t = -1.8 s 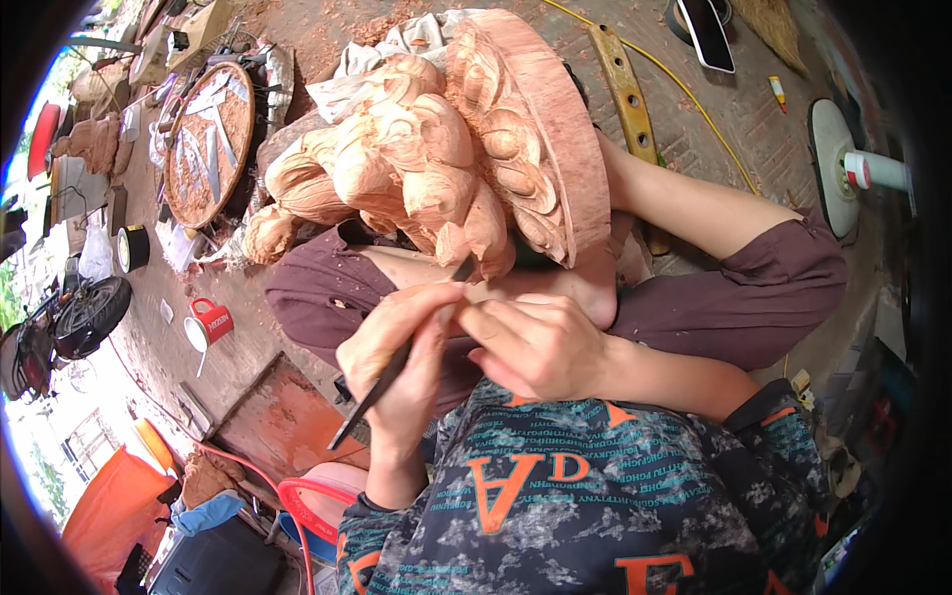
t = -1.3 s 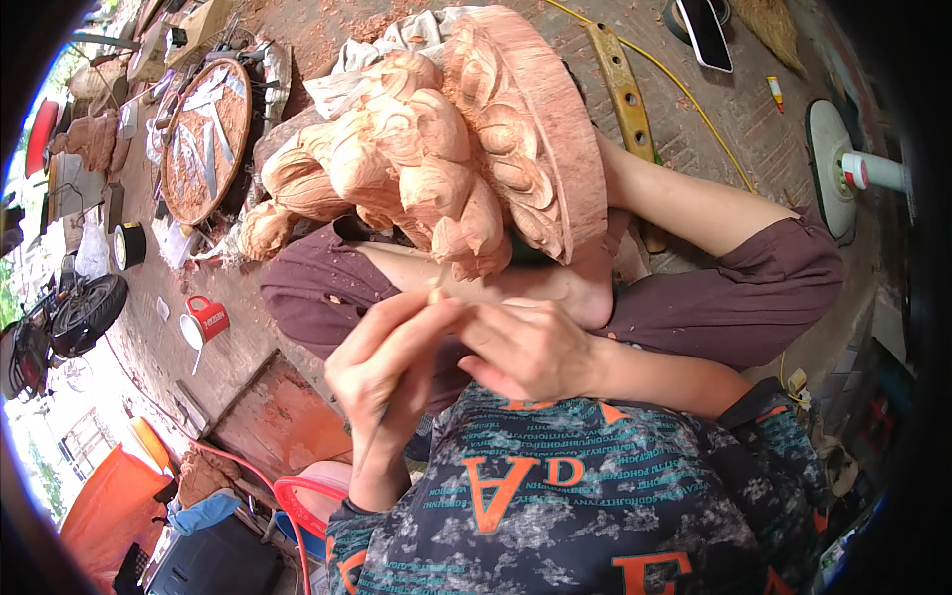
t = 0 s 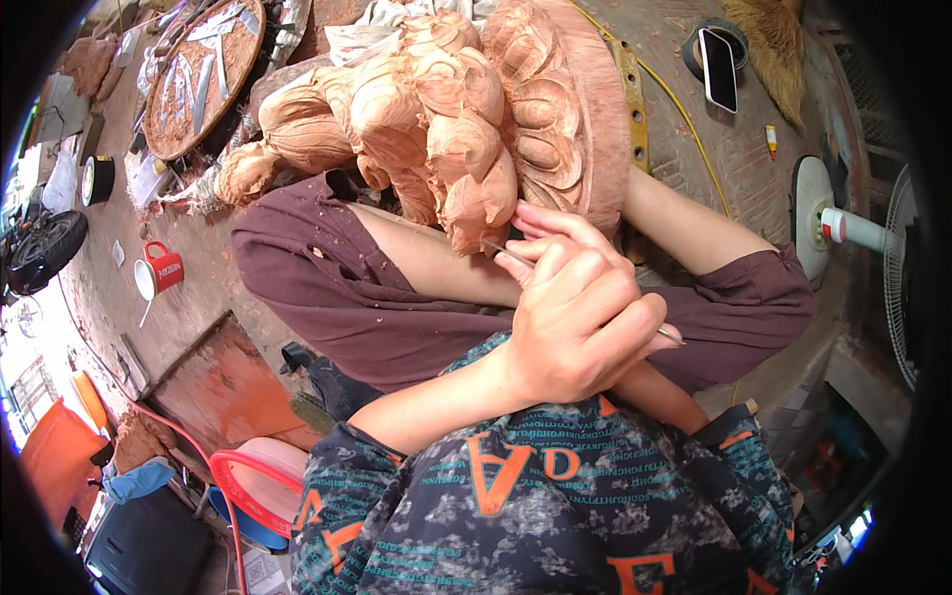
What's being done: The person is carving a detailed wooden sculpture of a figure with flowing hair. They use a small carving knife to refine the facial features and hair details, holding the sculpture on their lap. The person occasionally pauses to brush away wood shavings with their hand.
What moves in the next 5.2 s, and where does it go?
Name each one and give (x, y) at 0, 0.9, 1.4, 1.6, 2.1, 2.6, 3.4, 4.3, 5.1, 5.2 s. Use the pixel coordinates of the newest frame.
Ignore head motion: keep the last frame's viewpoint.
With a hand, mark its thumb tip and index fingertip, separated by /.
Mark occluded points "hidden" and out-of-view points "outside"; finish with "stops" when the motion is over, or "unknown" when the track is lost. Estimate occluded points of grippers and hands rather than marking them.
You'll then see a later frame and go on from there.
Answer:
flat dark steel carving chisel: (562, 286) (567, 285) (578, 283) (576, 276) (577, 290) (564, 277) (575, 274) (510, 303) (416, 328) (404, 338)
left hand: (657, 351)/(653, 308) (674, 357)/(642, 319) (674, 359)/(636, 330) (659, 358)/(633, 335) (640, 375)/(637, 351) (648, 332)/(624, 314) (656, 337)/(624, 315) (614, 416)/(569, 361) (439, 285)/(451, 268) (428, 289)/(441, 279)
right hand: (516, 268)/(518, 237) (524, 279)/(522, 231) (532, 285)/(526, 225) (536, 288)/(531, 223) (556, 295)/(551, 222) (566, 103)/(510, 106) (560, 89)/(497, 95) (498, 271)/(511, 264) (479, 313)/(460, 262) (476, 319)/(450, 271)

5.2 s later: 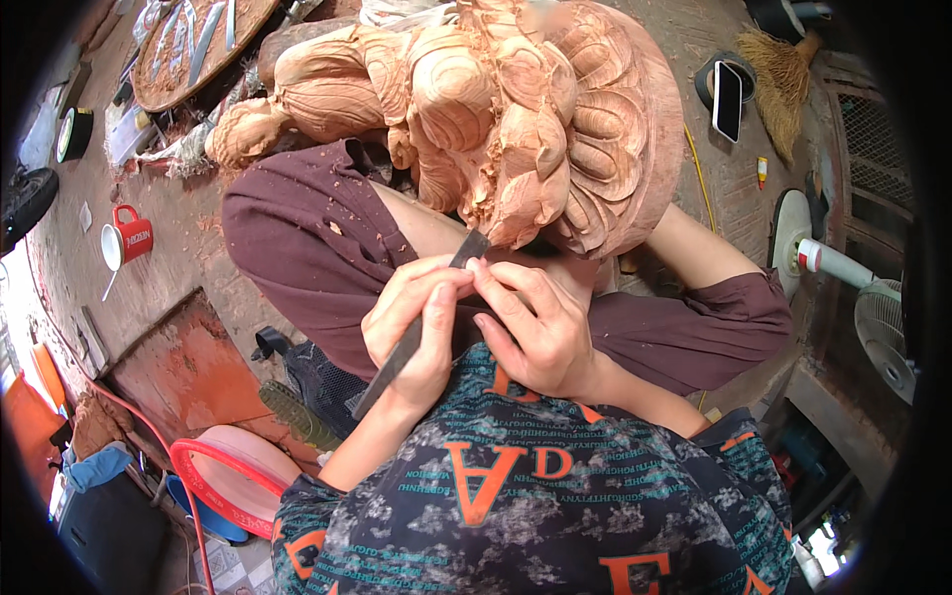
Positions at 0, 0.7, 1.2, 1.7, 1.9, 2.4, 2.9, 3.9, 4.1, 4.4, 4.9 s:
flat dark steel carving chisel: (416, 330) (434, 316) (433, 346) (457, 338) (432, 332) (433, 321) (438, 333) (435, 340) (467, 338) (460, 342) (438, 336)
left hand: (448, 280)/(462, 271) (460, 271)/(474, 261) (484, 300)/(483, 278) (498, 285)/(501, 272) (480, 284)/(482, 271) (478, 278)/(476, 269) (489, 280)/(484, 273) (476, 285)/(474, 278) (505, 286)/(502, 279) (495, 286)/(495, 279) (486, 280)/(485, 273)
right hand: (489, 315)/(475, 263) (503, 308)/(496, 253) (509, 301)/(524, 247) (506, 265)/(507, 206) (500, 261)/(506, 207) (490, 261)/(506, 204) (501, 264)/(509, 201) (485, 268)/(500, 199) (501, 278)/(513, 206) (496, 272)/(518, 206) (487, 262)/(512, 198)

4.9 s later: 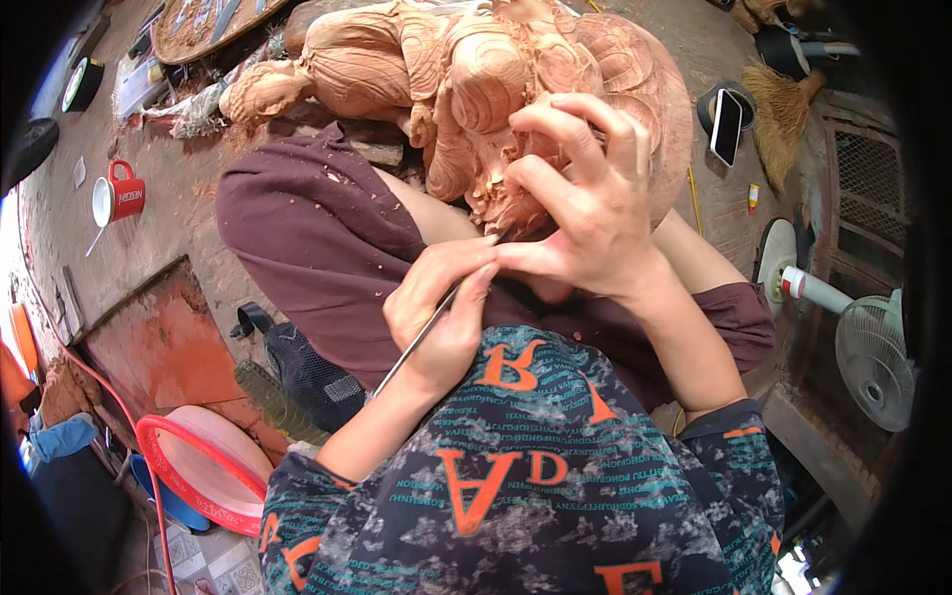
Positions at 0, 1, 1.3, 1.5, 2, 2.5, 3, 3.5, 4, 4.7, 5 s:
flat dark steel carving chisel: (437, 315) (472, 304) (444, 333) (464, 318) (452, 305) (415, 288) (434, 298) (423, 293) (407, 285) (444, 316) (423, 295)
left hand: (490, 263)/(491, 254) (511, 274)/(510, 264) (498, 276)/(495, 267) (511, 276)/(502, 257) (515, 252)/(500, 235) (490, 237)/(482, 234) (489, 235)/(476, 237) (492, 246)/(480, 251) (475, 238)/(460, 243) (511, 257)/(502, 253) (496, 237)/(486, 237)
right hand: (495, 243)/(526, 182) (505, 250)/(528, 195) (513, 245)/(536, 185) (532, 257)/(529, 189) (511, 235)/(511, 167) (499, 228)/(513, 173) (501, 247)/(510, 170) (502, 237)/(514, 176) (493, 238)/(511, 174) (509, 239)/(512, 174) (504, 225)/(510, 168)

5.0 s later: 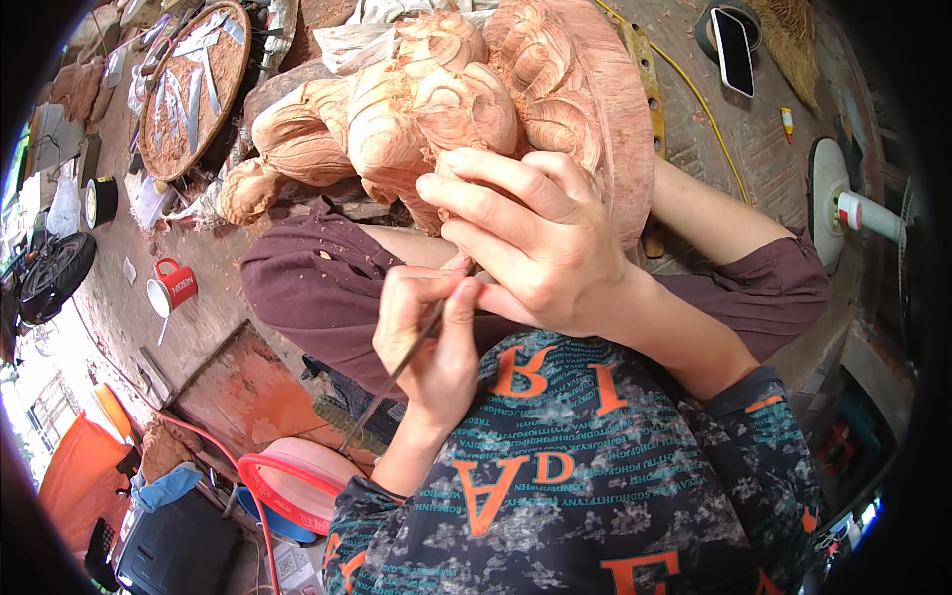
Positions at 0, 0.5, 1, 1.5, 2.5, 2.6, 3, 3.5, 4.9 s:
flat dark steel carving chisel: (412, 353) (381, 341) (490, 338) (484, 257) (482, 228) (466, 259) (470, 278) (471, 254) (460, 299)
left hand: (472, 281)/(461, 284) (433, 276)/(420, 276) (519, 305)/(529, 273) (522, 205)/(511, 185) (512, 200)/(523, 182) (509, 210)/(521, 191) (510, 216)/(515, 198) (506, 202)/(517, 180) (508, 229)/(508, 211)
right hand: (471, 272)/(455, 220) (455, 271)/(448, 230) (537, 340)/(505, 319) (522, 251)/(480, 225) (529, 218)/(488, 206) (535, 241)/(487, 230) (499, 243)/(473, 243) (504, 228)/(469, 224) (486, 263)/(444, 251)

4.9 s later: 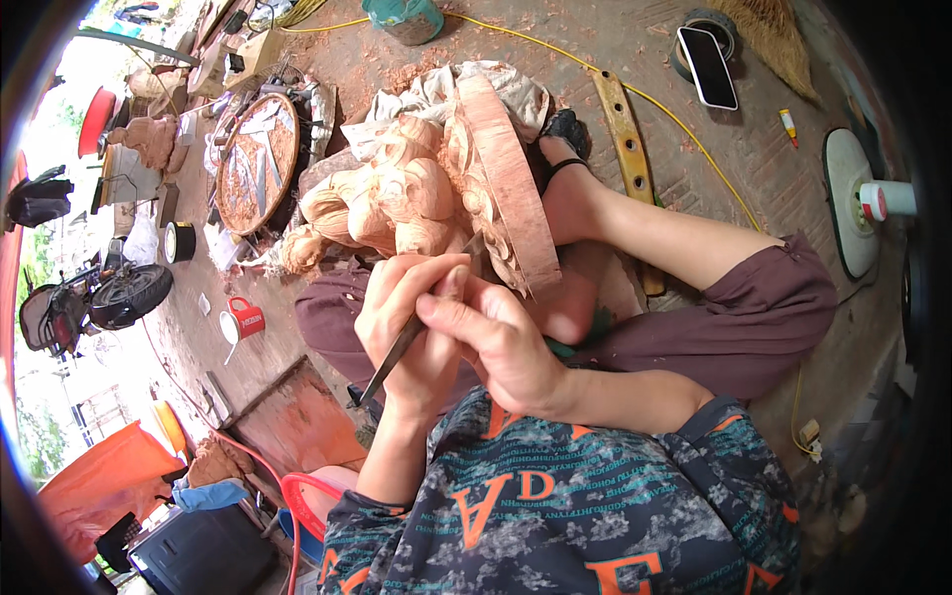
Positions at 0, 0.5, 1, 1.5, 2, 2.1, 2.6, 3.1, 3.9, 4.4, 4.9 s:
flat dark steel carving chisel: (419, 320) (449, 339) (460, 337) (475, 331) (466, 369) (511, 373) (529, 321) (535, 313) (509, 322) (487, 326) (484, 323)
left hand: (459, 273)/(455, 260) (482, 284)/(476, 269) (493, 288)/(485, 275) (492, 284)/(487, 265) (488, 319)/(477, 314) (529, 343)/(512, 339) (566, 388)/(549, 368) (546, 393)/(548, 384) (547, 377)/(534, 367) (500, 322)/(501, 308) (495, 296)/(493, 287)
right hand: (429, 294)/(409, 288) (454, 304)/(433, 301) (458, 302)/(442, 295) (477, 304)/(460, 299) (520, 300)/(524, 272) (524, 296)/(524, 269) (511, 270)/(531, 262) (507, 274)/(528, 272) (491, 264)/(517, 265) (511, 284)/(514, 274) (481, 335)/(469, 322)

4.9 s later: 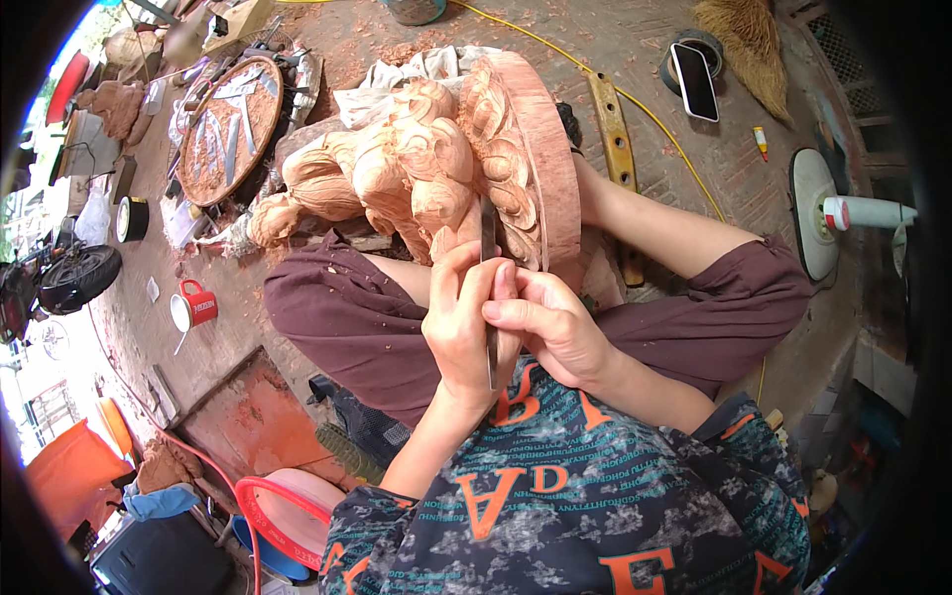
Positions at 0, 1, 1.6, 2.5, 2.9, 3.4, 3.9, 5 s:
flat dark steel carving chisel: (489, 295) (488, 298) (485, 300) (473, 303) (456, 286) (446, 282) (437, 282) (459, 261)
left hand: (501, 266)/(498, 258) (509, 280)/(505, 255) (505, 274)/(504, 258) (494, 283)/(492, 255) (479, 281)/(486, 250) (471, 261)/(477, 242) (457, 270)/(477, 239) (476, 235)/(466, 223)
right hand: (491, 305)/(472, 294) (486, 303)/(478, 295) (488, 309)/(481, 304) (470, 296)/(473, 302) (473, 275)/(456, 271) (470, 265)/(446, 266) (460, 257)/(430, 254) (457, 254)/(443, 245)

